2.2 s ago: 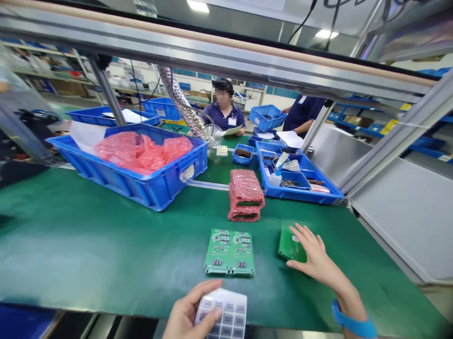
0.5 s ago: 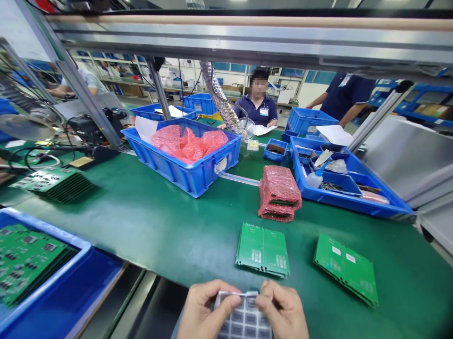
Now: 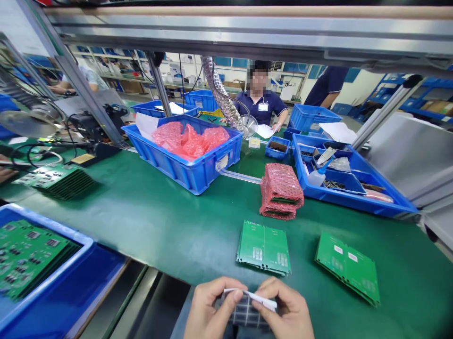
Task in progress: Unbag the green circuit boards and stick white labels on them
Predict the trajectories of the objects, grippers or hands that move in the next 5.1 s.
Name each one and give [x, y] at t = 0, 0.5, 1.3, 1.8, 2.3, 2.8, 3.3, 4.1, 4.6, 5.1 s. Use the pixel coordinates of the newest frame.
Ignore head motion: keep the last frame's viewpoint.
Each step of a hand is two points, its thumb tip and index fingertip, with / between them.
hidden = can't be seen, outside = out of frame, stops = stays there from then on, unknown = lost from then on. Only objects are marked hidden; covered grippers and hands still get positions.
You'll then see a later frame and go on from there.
white label sheet: [248, 311] [249, 308] [241, 304] [243, 303] [244, 304] [243, 306] [242, 309] [244, 298] stops
green circuit board: [264, 247] [264, 247] [264, 247] [264, 247] [262, 243] [342, 258] [347, 263] stops
left hand: [242, 289]/[246, 296] [245, 289]/[245, 295] [240, 280]/[242, 286] [240, 282]/[243, 280] [242, 285]/[243, 280] unknown
right hand: [254, 299]/[258, 308] [260, 297]/[260, 294] [261, 233]/[263, 240] [271, 228]/[269, 226] [259, 256]/[259, 221] [328, 269]/[328, 233] [244, 278]/[238, 278] [249, 262]/[246, 262] [248, 273]/[246, 275] [246, 280]/[240, 284]

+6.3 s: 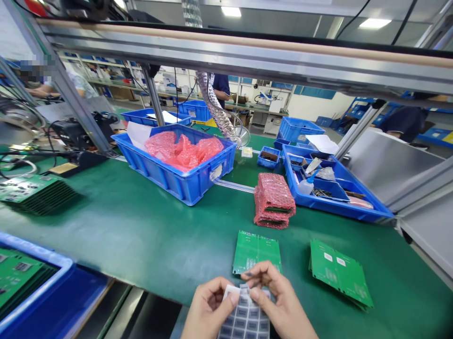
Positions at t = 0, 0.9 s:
right hand: [253, 286]/[251, 276] [255, 243]/[255, 249]

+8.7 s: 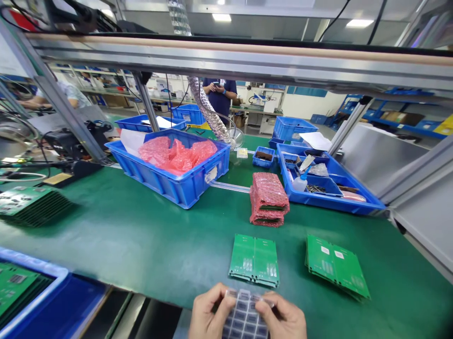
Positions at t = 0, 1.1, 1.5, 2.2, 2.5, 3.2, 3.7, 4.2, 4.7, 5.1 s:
green circuit board: [255, 258] [255, 258] [255, 258] [253, 257] [315, 248] [333, 260] stops
left hand: [236, 295]/[232, 314] [237, 296]/[236, 298] stops

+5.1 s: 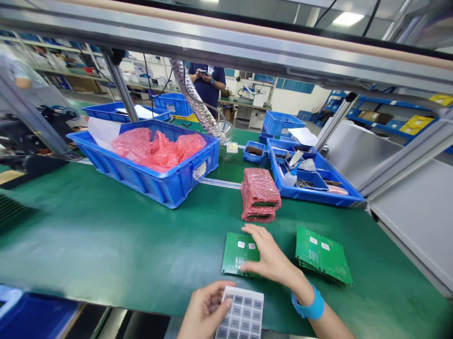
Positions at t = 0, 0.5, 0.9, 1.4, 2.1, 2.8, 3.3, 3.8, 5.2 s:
white label sheet: [241, 315] [234, 315] [227, 315] [228, 325] [231, 320] [230, 317] [225, 319] [221, 322] [225, 316]
green circuit board: [246, 254] [319, 247] [323, 252] stops
green circuit board: hidden [247, 256] [247, 256] [247, 256] [247, 256] [247, 256] [246, 254] [258, 237] [247, 256]
right hand: [245, 263]/[242, 232] [309, 260]/[307, 225] [242, 306]/[242, 296] [243, 300]/[250, 314] [242, 296]/[243, 314] unknown

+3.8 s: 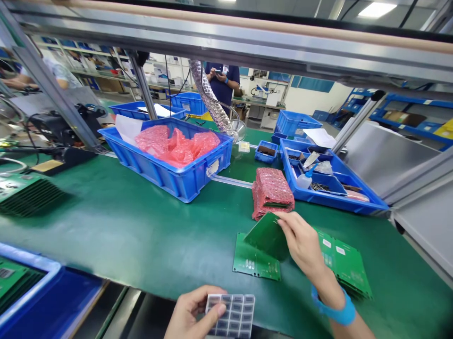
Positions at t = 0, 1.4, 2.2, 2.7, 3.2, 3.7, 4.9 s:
white label sheet: [230, 315] [234, 311] [234, 311] [246, 312] [246, 317] [240, 312] [239, 311]
green circuit board: [270, 237] [256, 255] [256, 251] [331, 248] [338, 255] stops
left hand: [229, 302]/[228, 300] [235, 291]/[234, 289] [234, 292]/[235, 289] [244, 292]/[243, 282] [248, 300]/[251, 289] [242, 292]/[241, 285] [239, 293]/[240, 286]
right hand: [275, 225]/[266, 221] [255, 242]/[254, 242] [258, 252]/[256, 230] [322, 258]/[329, 226] [245, 289]/[239, 289] [254, 245]/[256, 251] [265, 240]/[257, 235]

